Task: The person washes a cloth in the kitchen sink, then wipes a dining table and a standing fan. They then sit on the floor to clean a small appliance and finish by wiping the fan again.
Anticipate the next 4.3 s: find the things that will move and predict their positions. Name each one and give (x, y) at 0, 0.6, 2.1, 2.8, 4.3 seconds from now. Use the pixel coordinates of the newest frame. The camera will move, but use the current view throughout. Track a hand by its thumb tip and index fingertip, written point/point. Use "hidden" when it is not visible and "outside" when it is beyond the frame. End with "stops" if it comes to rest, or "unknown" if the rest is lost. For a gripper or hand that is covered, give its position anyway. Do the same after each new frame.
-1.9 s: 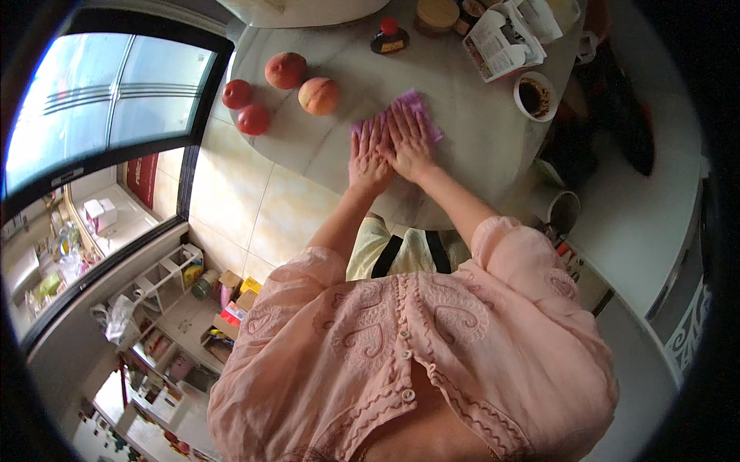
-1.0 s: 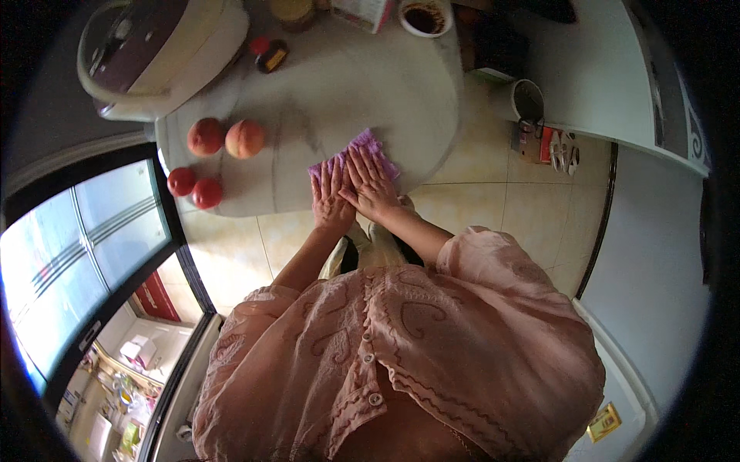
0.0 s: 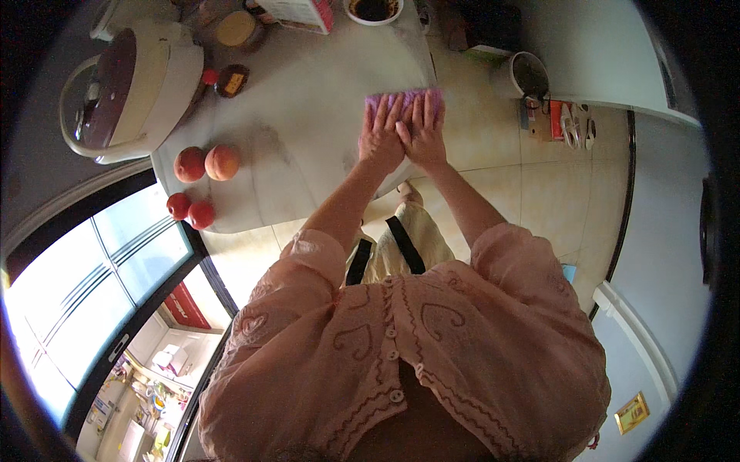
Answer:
purple cleaning cloth: (404, 105) (285, 177) (460, 166) (592, 283) (618, 329)
left hand: (404, 132)/(409, 104) (296, 207)/(281, 187) (464, 187)/(469, 168) (600, 271)/(598, 266) (617, 330)/(616, 330)
right hand: (400, 126)/(409, 103) (282, 213)/(279, 177) (466, 178)/(460, 170) (595, 299)/(591, 293) (613, 340)/(617, 332)

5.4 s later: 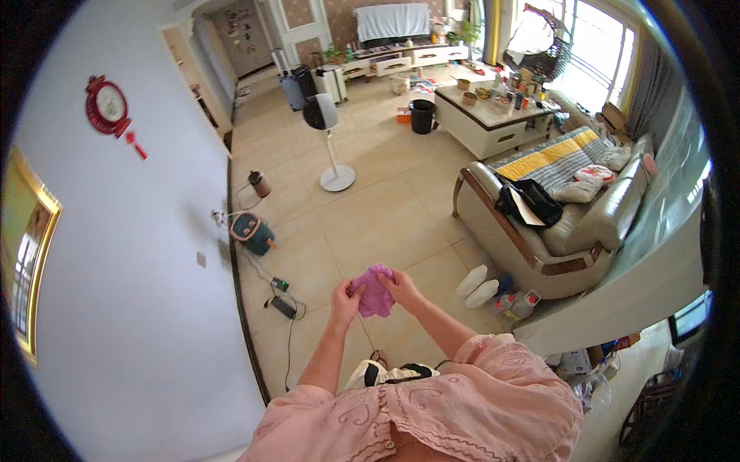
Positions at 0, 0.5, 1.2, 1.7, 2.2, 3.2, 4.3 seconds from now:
purple cleaning cloth: (373, 291) (407, 199) (370, 125) (359, 101) (327, 111) (312, 126) (321, 111)
left hand: (366, 287)/(361, 283) (399, 186)/(398, 192) (364, 121)/(361, 124) (338, 112)/(330, 112) (336, 116)/(321, 112) (336, 113)/(321, 113) unknown
right hand: (382, 276)/(380, 280) (409, 185)/(406, 195) (372, 118)/(370, 117) (359, 97)/(357, 100) (323, 116)/(319, 113) (312, 125)/(312, 130) (325, 110)/(318, 116)

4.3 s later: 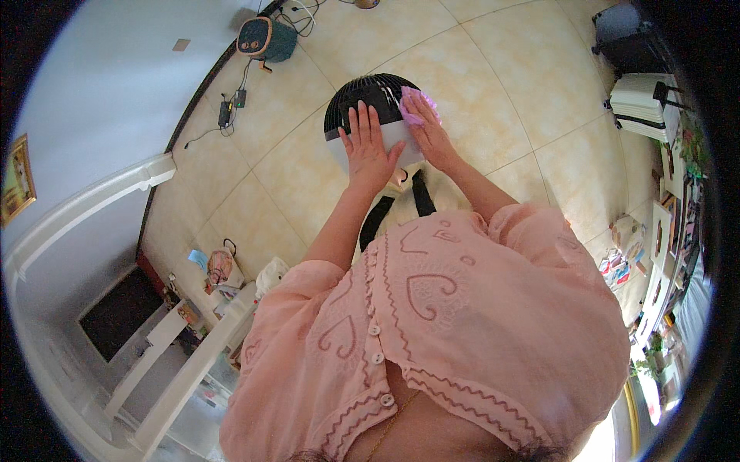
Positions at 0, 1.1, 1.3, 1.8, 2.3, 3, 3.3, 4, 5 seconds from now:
purple cleaning cloth: (416, 106) (368, 125) (329, 144) (388, 101) (365, 126) (360, 133) (360, 153) (361, 137) (430, 99)
right hand: (410, 119)/(402, 100) (383, 108)/(354, 110) (374, 122)/(366, 99) (398, 126)/(410, 91) (388, 124)/(405, 88) (388, 127)/(409, 93) (392, 122)/(411, 88) (376, 125)/(382, 89) (418, 111)/(416, 92)

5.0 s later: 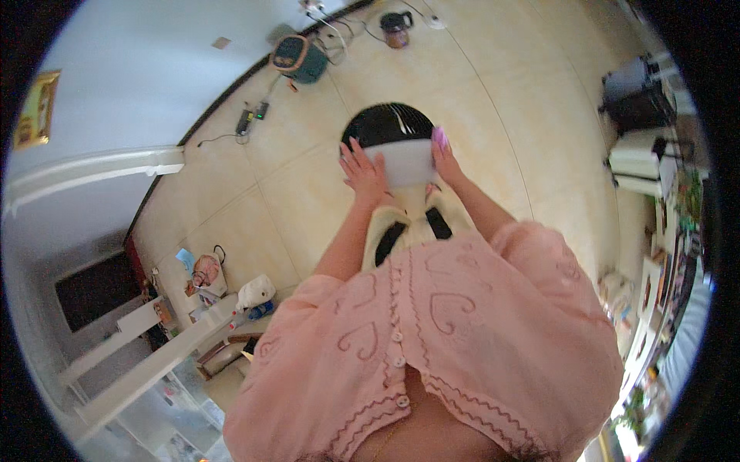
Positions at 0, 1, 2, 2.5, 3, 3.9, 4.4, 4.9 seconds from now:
purple cleaning cloth: (439, 139) (423, 143) (333, 156) (285, 134) (283, 103) (314, 82) (324, 45) (330, 43)
left hand: (381, 155)/(351, 140) (387, 157)/(345, 139) (327, 148)/(333, 139) (274, 130)/(279, 131) (240, 103)/(247, 105) (266, 84)/(269, 87) (280, 64)/(283, 66) (281, 63)/(286, 64)
right hand: (428, 148)/(428, 131) (414, 153)/(426, 132) (333, 150)/(341, 140) (287, 124)/(291, 121) (287, 93)/(292, 94) (316, 76)/(324, 77) (323, 44)/(328, 43) (326, 46)/(331, 44)

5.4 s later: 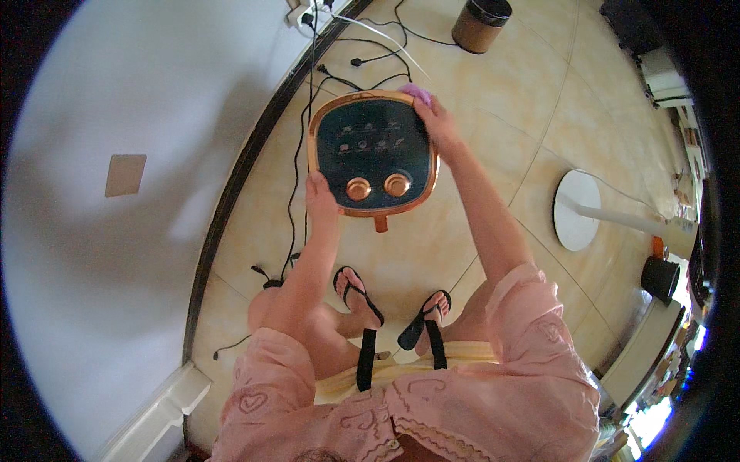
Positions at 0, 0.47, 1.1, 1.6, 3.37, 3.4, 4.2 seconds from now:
purple cleaning cloth: (416, 94) (402, 79) (433, 226) hidden (411, 99) (404, 105) (333, 158)
teal and copper air fryer: (372, 154) (362, 142) (360, 132) (363, 135) (387, 145) (388, 146) (387, 155)
air fryer basket with copper handle: (380, 222) (381, 217) (379, 211) (375, 203) (420, 217) stops
left hand: (316, 172)/(321, 175) (305, 158)/(315, 160) (286, 94)/(298, 102) (302, 73)/(312, 86) (334, 123)/(334, 120) (334, 124)/(335, 120) (300, 117)/(299, 112)
right hand: (417, 100)/(414, 96) (398, 82)/(396, 76) (424, 222)/(423, 221) (383, 243)/(392, 223) (386, 118)/(397, 83) (374, 135)/(383, 96) (328, 179)/(316, 151)

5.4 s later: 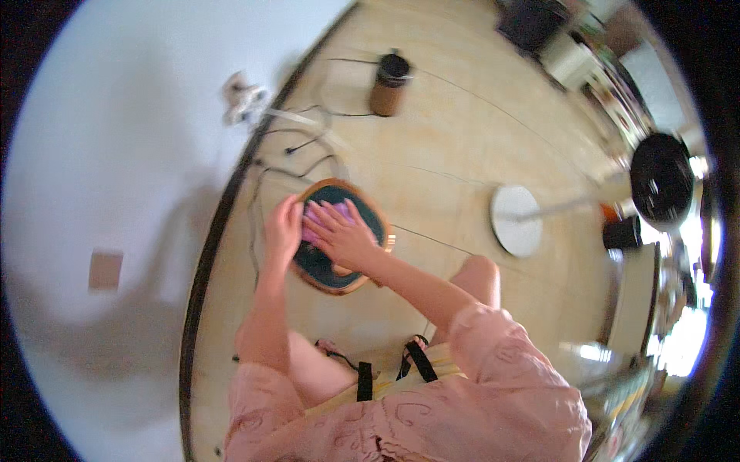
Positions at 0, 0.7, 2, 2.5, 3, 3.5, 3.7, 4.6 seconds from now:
purple cleaning cloth: (327, 219) (314, 194) (337, 245) (333, 226) (332, 194) (385, 238) (383, 257) (373, 259)
left hand: (297, 208)/(295, 199) (279, 213)/(273, 201) (308, 223)/(319, 220) (313, 225)/(314, 221) (311, 243)/(283, 214) stops
right hand: (320, 243)/(309, 219) (305, 206)/(305, 195) (351, 222)/(328, 224) (328, 247)/(323, 221) (341, 205)/(332, 192) (390, 252)/(385, 238) (383, 267)/(383, 255) (363, 275)/(353, 258)

